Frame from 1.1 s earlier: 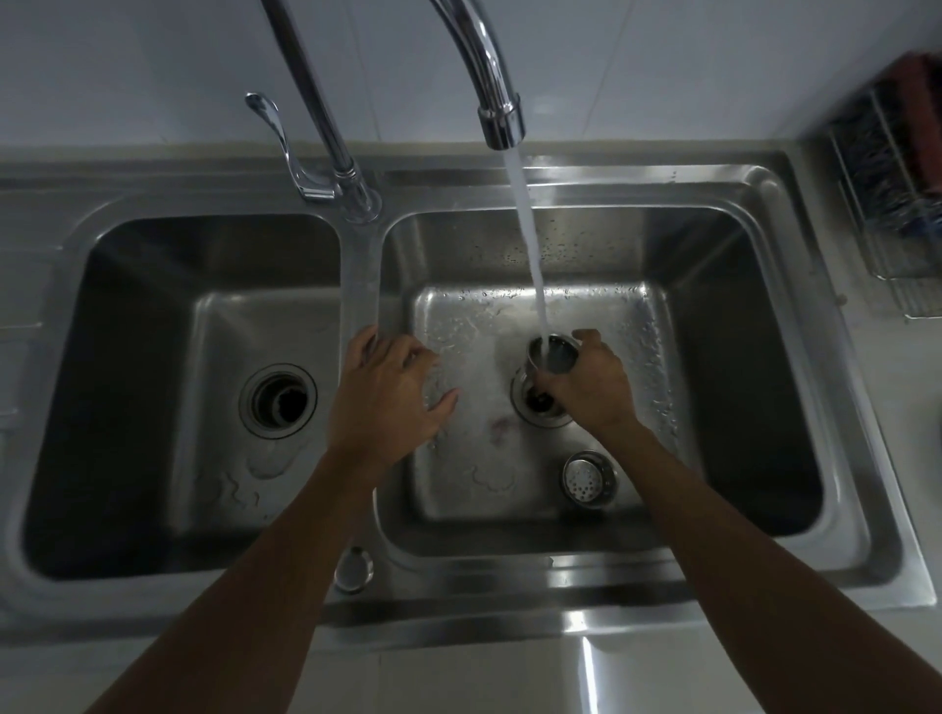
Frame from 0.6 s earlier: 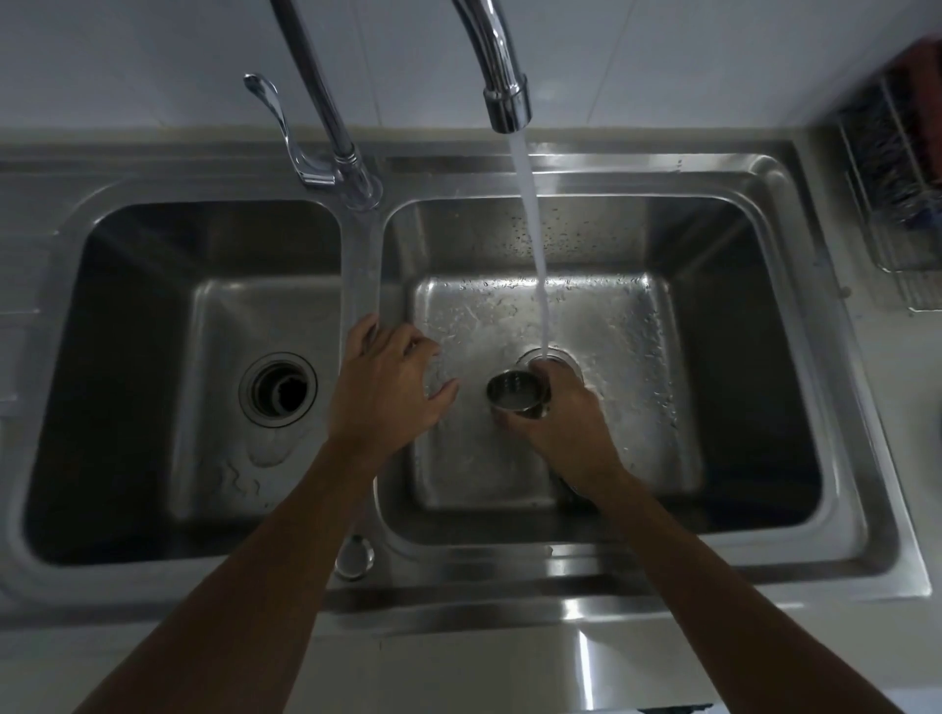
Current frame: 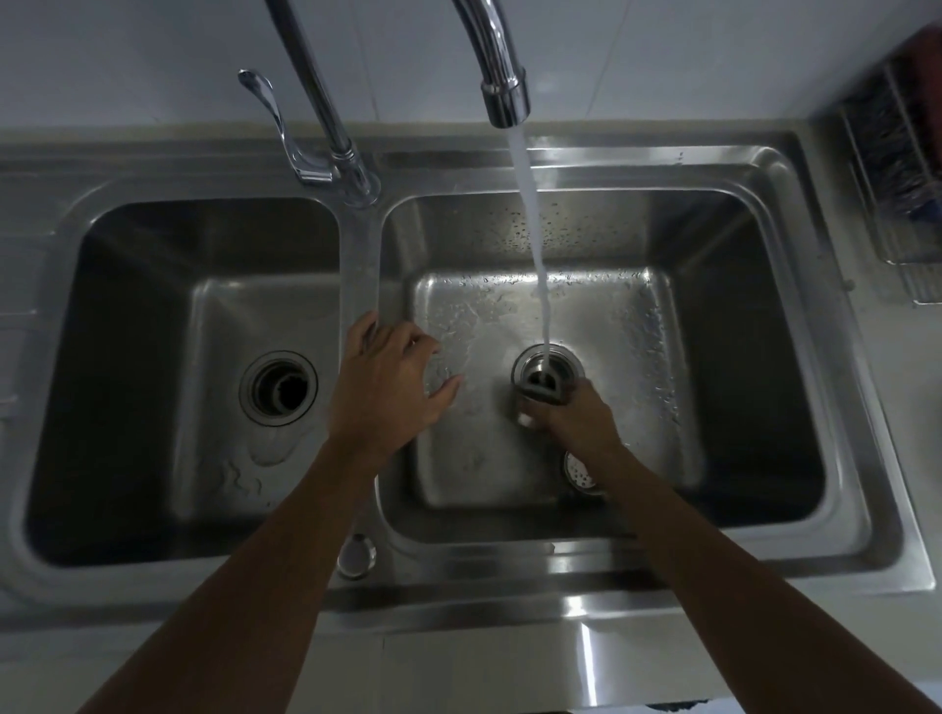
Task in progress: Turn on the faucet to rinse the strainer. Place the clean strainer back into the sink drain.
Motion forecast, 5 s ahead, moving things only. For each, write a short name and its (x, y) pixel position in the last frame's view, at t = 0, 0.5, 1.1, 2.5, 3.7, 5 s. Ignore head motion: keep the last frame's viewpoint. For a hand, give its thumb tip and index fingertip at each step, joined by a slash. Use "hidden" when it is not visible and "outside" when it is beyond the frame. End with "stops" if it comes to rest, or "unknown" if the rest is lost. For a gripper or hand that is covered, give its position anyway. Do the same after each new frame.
round metal sink strainer: (540, 386) (551, 350) (554, 333) (500, 432) stops
round metal sink strainer: (581, 471) (581, 471) (581, 471) (581, 471) (584, 469) (543, 379)
chrome faucet lever handle: (283, 130) (283, 130) (283, 130) (283, 130) (293, 146) (289, 143)
left hand: (453, 375)/(427, 349) (454, 374)/(426, 347) (454, 373)/(428, 348) (456, 373)/(431, 347) (290, 95)/(270, 83) (570, 428)/(531, 352)
right hand: (517, 403)/(548, 393) (531, 370)/(567, 333) (528, 354)/(570, 314) (486, 472)/(511, 407) (579, 466)/(601, 422) (538, 404)/(556, 356)

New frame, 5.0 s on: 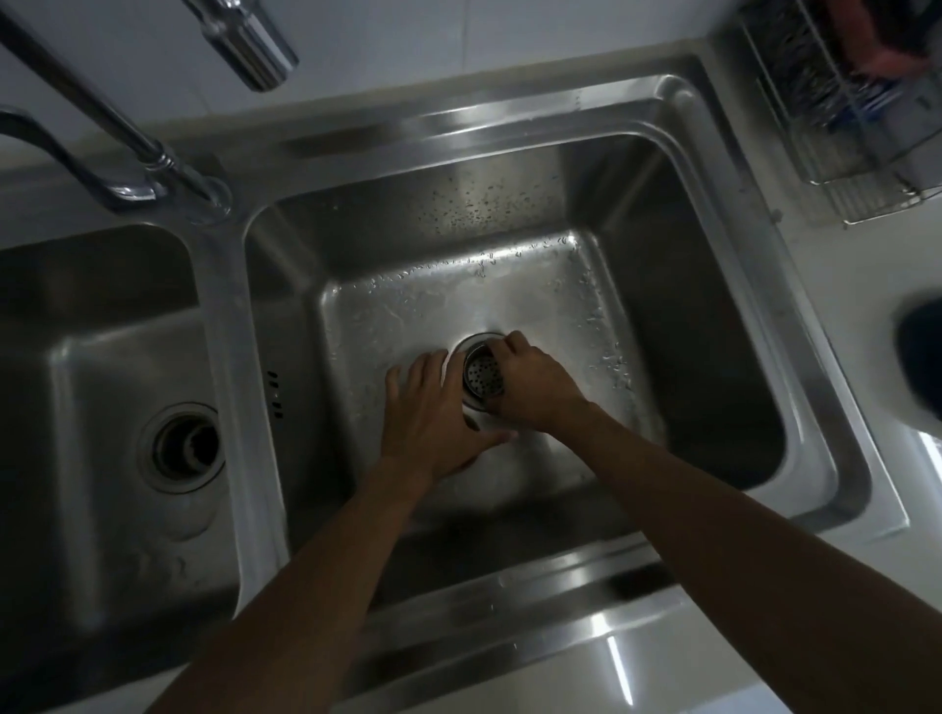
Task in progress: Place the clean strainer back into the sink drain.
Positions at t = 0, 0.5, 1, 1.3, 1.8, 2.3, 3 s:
round metal sink strainer: (453, 435) (453, 435) (454, 431) (474, 389) (263, 367) (177, 451) (198, 445)
left hand: (514, 428)/(461, 349) (483, 445)/(424, 367) (470, 479)/(406, 411) (465, 492)/(368, 392) (198, 531)/(45, 462) (107, 536)/(7, 479) (117, 515)/(38, 468)
right hand: (481, 403)/(492, 346) (492, 430)/(467, 347) (464, 474)/(447, 398) (470, 450)/(489, 374) (199, 472)/(243, 362) (144, 498)/(141, 425) (168, 500)/(168, 424)

